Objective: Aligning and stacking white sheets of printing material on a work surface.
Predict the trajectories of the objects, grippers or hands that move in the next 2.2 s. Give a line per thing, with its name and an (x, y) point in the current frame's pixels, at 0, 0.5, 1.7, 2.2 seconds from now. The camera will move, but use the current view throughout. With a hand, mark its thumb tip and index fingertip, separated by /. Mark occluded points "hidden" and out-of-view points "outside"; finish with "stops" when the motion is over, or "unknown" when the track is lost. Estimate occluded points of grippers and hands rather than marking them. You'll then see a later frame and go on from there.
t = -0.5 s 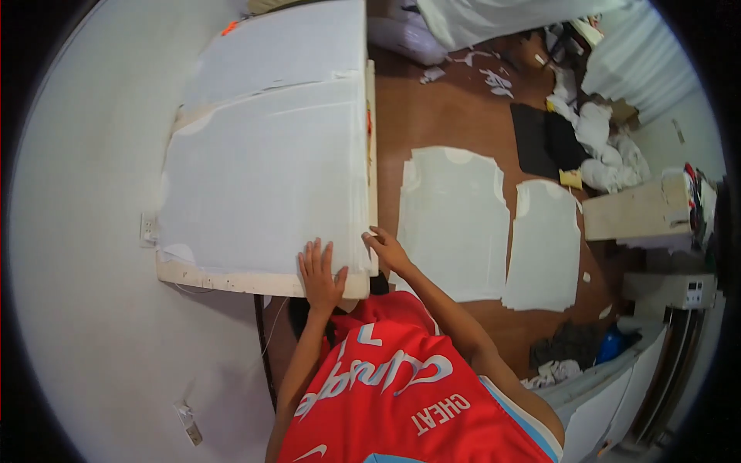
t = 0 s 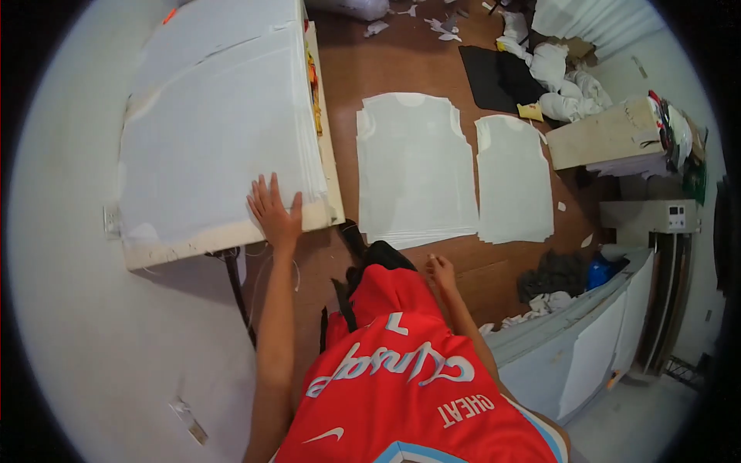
left hand: (299, 196)/(276, 176) (275, 200)/(250, 189) (287, 22)/(272, 16) (292, 32)/(279, 26)
right hand: (430, 256)/(426, 257) (437, 247)/(433, 240) (334, 21)/(337, 21) (337, 0)/(347, 1)

